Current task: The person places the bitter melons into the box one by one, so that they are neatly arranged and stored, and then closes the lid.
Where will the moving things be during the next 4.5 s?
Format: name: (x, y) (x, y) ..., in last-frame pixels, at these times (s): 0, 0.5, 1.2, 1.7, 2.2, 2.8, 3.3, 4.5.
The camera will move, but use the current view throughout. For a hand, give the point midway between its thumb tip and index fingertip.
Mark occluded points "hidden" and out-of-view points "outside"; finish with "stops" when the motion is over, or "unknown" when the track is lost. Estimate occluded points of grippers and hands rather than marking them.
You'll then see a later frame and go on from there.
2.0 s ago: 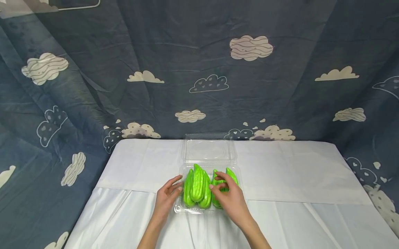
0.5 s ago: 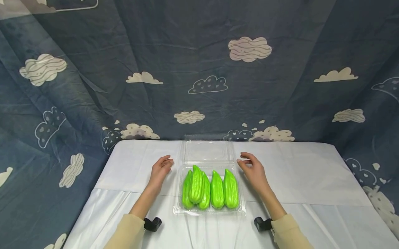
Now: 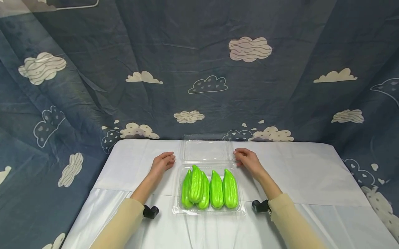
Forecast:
left hand: (179, 154) (185, 152) stops

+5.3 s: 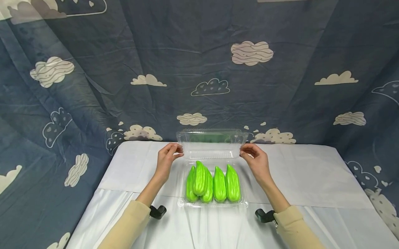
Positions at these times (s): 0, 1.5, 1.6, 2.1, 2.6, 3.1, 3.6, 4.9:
left hand: (186, 145) (185, 147) (185, 147) (185, 150) (183, 152) (184, 155) (184, 158) (186, 166)
right hand: (246, 150) (250, 148) (250, 149) (251, 151) (250, 155) (249, 157) (247, 160) (244, 167)

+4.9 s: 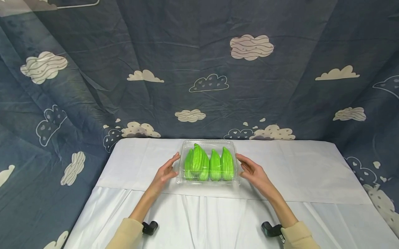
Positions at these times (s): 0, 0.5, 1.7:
right hand: (243, 164) (242, 166) (242, 174)

